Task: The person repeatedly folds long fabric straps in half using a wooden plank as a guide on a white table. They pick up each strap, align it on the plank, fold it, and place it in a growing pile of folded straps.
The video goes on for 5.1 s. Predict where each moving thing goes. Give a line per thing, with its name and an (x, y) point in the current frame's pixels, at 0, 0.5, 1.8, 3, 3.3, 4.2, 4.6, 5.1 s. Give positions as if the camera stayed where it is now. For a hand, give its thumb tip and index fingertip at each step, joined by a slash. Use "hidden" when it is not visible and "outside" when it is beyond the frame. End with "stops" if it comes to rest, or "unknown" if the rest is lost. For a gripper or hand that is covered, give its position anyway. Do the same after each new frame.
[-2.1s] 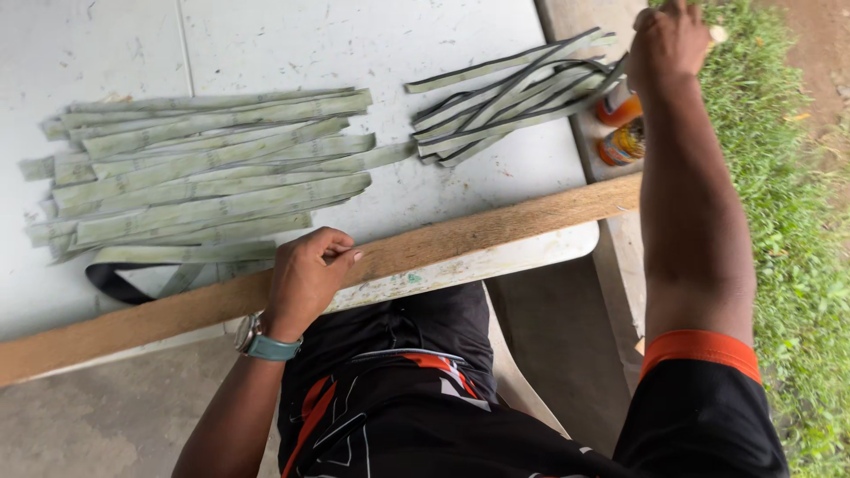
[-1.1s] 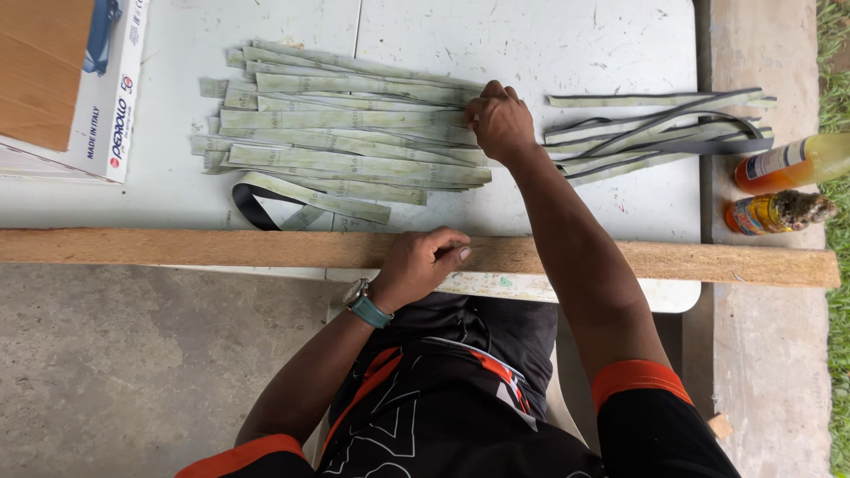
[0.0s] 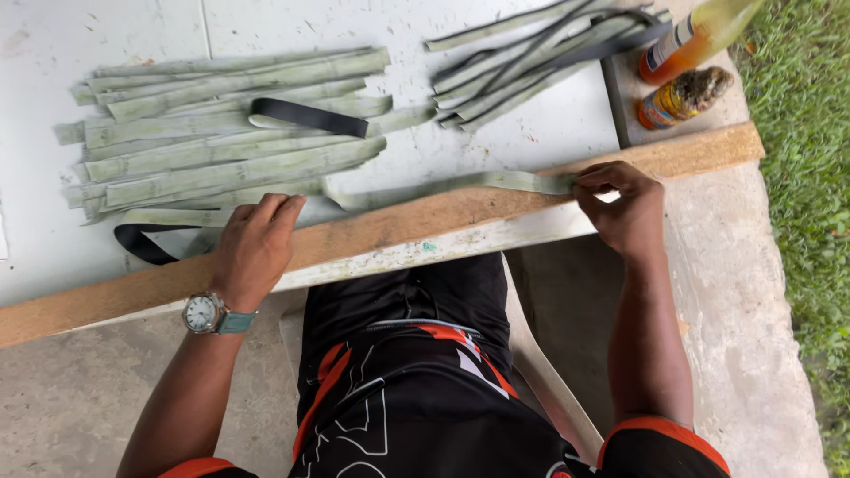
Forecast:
green and black fabric strap: (432, 187) (404, 193) (414, 229) (410, 220) (403, 225) (378, 231) (372, 236) (358, 233)
left hand: (285, 222)/(301, 198) (544, 187)/(538, 149) (530, 194)/(543, 183) (527, 202)/(520, 201) (514, 204)/(508, 205) (489, 215)/(492, 205) (477, 219)/(480, 211) (456, 223)/(458, 217)
right hand: (577, 190)/(582, 182) (591, 188)/(588, 175) (572, 187)/(566, 178) (576, 228)/(558, 180) (572, 228)/(549, 183) (541, 238)/(520, 193) (522, 240)/(508, 196) (503, 240)/(487, 199)

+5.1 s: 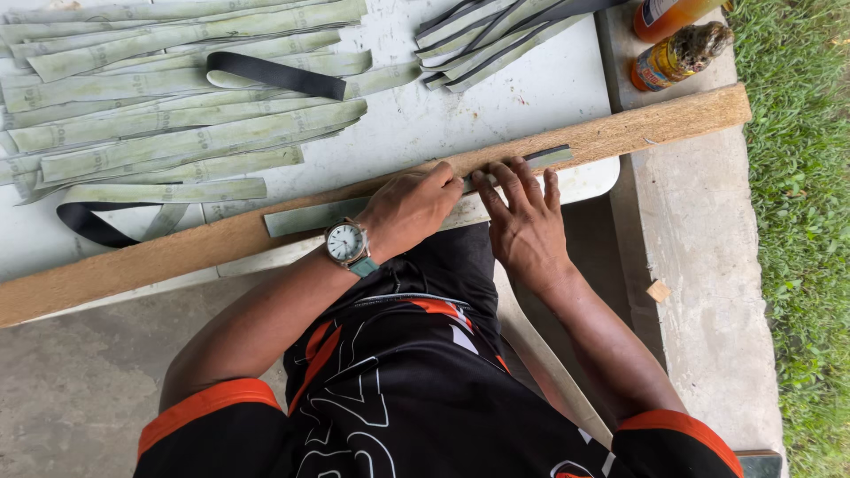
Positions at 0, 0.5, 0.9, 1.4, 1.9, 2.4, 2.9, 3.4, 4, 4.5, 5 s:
green and black fabric strap: (348, 210) (451, 184) (444, 192) (448, 199) (511, 169) (507, 171) (501, 171) (509, 164) (502, 166) (516, 167) (519, 170)
left hand: (446, 200)/(448, 194) (434, 203)/(439, 189) (424, 207)/(425, 197) (408, 214)/(419, 199) (486, 176)/(495, 163) (481, 179)/(487, 171) (476, 182)/(481, 176) (467, 184)/(466, 182) (446, 194)/(445, 189) (434, 196)/(429, 198) (424, 199)/(420, 199)
right hand: (495, 217)/(477, 174) (490, 222)/(464, 178) (489, 227)/(457, 181) (563, 174)/(555, 162) (628, 143)/(632, 105) (523, 205)/(515, 158) (514, 211)/(507, 165) (507, 205)/(498, 162) (493, 205)/(477, 167) (494, 217)/(469, 172) (477, 217)/(457, 174)

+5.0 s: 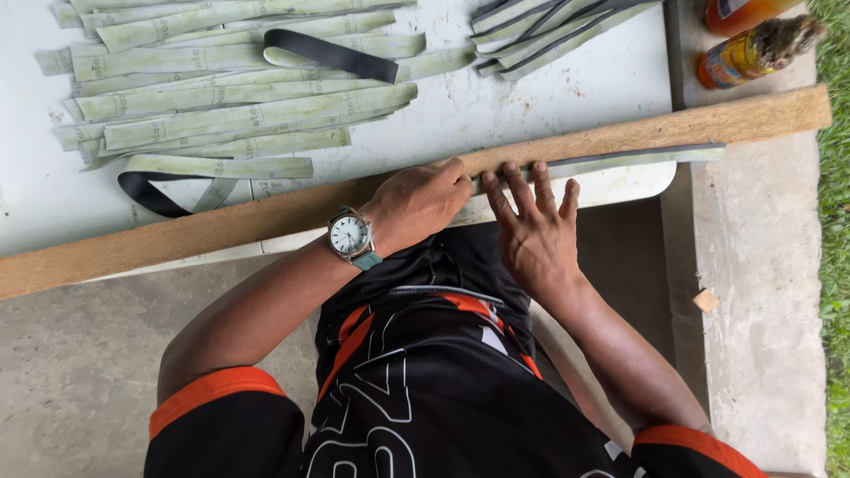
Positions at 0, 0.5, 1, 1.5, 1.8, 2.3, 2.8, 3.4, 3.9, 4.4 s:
green and black fabric strap: (558, 169) (548, 152) (543, 157) (523, 153) (513, 158) (521, 147) (551, 156) (541, 150) (519, 171) (515, 174)
left hand: (455, 194)/(451, 193) (442, 193)/(439, 189) (433, 199)/(430, 190) (421, 198)/(422, 187) (398, 213)/(406, 191) (417, 208)/(416, 186) (392, 197)/(400, 190) (388, 202)/(393, 179) (387, 187)/(384, 180) (388, 189)/(385, 183)
right hand: (508, 215)/(492, 169) (500, 215)/(478, 176) (489, 215)/(464, 175) (469, 217)/(441, 180) (465, 214)/(428, 177) (528, 175)/(502, 152) (662, 117)/(643, 119) (488, 216)/(478, 173) (430, 227)/(404, 178) (532, 214)/(511, 154)

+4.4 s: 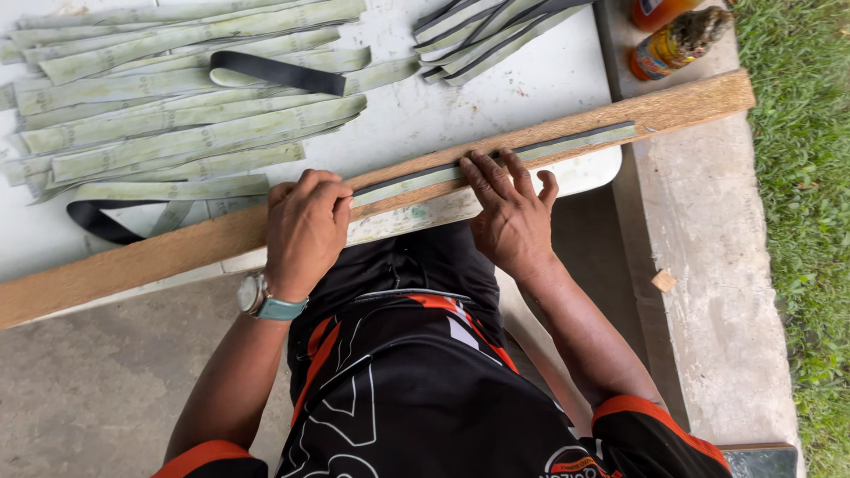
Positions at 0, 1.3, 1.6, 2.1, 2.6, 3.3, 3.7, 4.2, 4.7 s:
green and black fabric strap: (458, 171) (552, 96) outside (550, 3) stops
green and black fabric strap: (271, 70) (271, 70) (271, 70) (271, 70) (294, 58) (321, 170) (430, 167) (453, 175) (431, 195)
left hand: (350, 198)/(347, 193) (361, 120)/(354, 117) (434, 29)/(438, 30) (398, 180)/(394, 180) (305, 135)/(276, 140) (438, 93)/(441, 90) (377, 182)/(379, 161) (375, 227)/(368, 199) (295, 236)/(280, 210)
right hand: (492, 215)/(466, 159) (692, 30)/(682, 31) outside (390, 37)/(388, 28) (361, 66)/(364, 53) (513, 111)/outside (558, 130)/(550, 118) (568, 133)/(564, 111) (572, 160)/(573, 122)

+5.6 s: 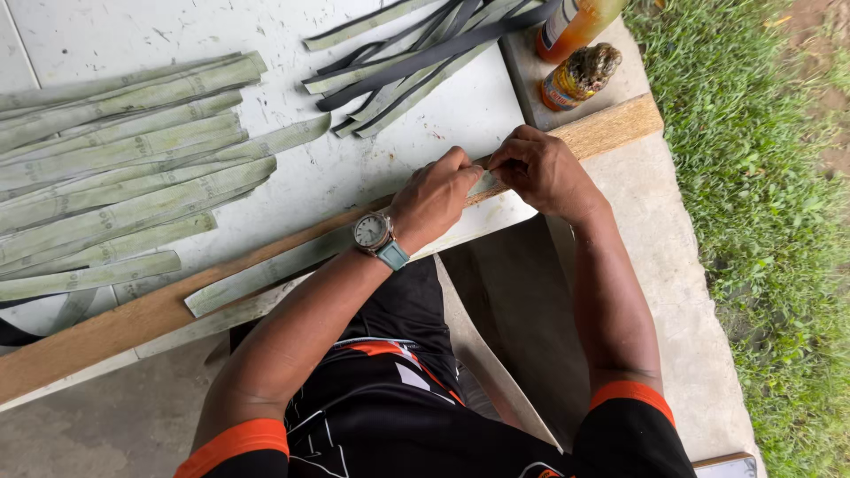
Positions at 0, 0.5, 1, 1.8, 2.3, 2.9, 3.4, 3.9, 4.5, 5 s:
green and black fabric strap: (335, 242) (335, 237) (327, 251) (315, 264) (309, 269) (307, 269) (388, 234) (385, 242) (409, 236) (491, 186)
left hand: (462, 183)/(480, 168) (464, 198)/(455, 197) (457, 205)/(450, 202) (446, 213)/(442, 214) (437, 220)/(429, 220) (412, 233)/(409, 229) (397, 241)/(393, 241) (388, 244)/(382, 247) (372, 245)/(383, 231) (467, 202)/(464, 203)
right hand: (499, 170)/(495, 165) (492, 184)/(482, 170) (512, 220)/(482, 176) (496, 227)/(472, 189) (489, 230)/(458, 191) (458, 248)/(436, 204) (461, 252)/(427, 212) (507, 227)/(468, 182) (546, 189)/(535, 182) (526, 216)/(512, 172)

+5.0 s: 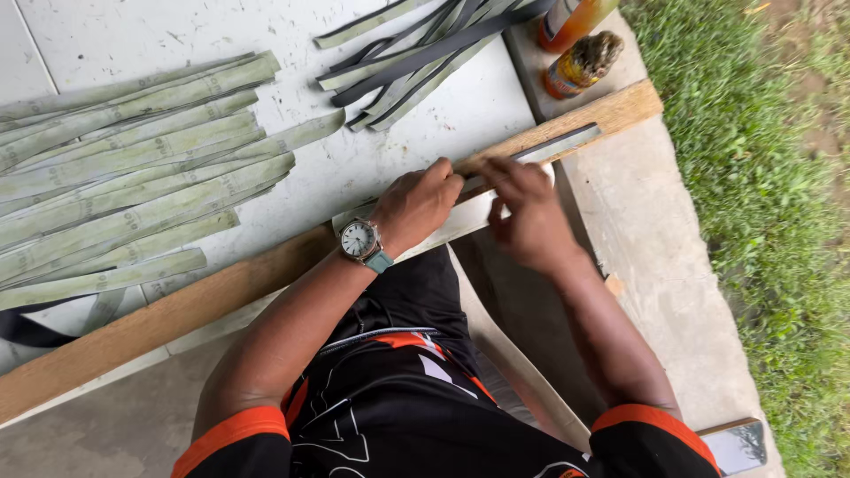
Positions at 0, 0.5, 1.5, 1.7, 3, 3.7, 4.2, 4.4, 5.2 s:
green and black fabric strap: (471, 177) (448, 185) (457, 187) (453, 188) (443, 187) (444, 179) (447, 176) (441, 176) (437, 171)
left hand: (447, 195)/(444, 196) (424, 204)/(423, 201) (406, 215)/(402, 214) (397, 209)/(398, 208) (344, 245)/(347, 226) (317, 252)/(322, 235) (330, 261)/(321, 223) (323, 265)/(324, 228) (321, 269)/(316, 230)
right hand: (505, 208)/(491, 164) (480, 215)/(453, 176) (455, 227)/(430, 184) (449, 235)/(425, 190) (401, 249)/(365, 213) (377, 258)/(334, 223) (371, 249)/(334, 216) (400, 234)/(360, 200) (535, 193)/(509, 134)

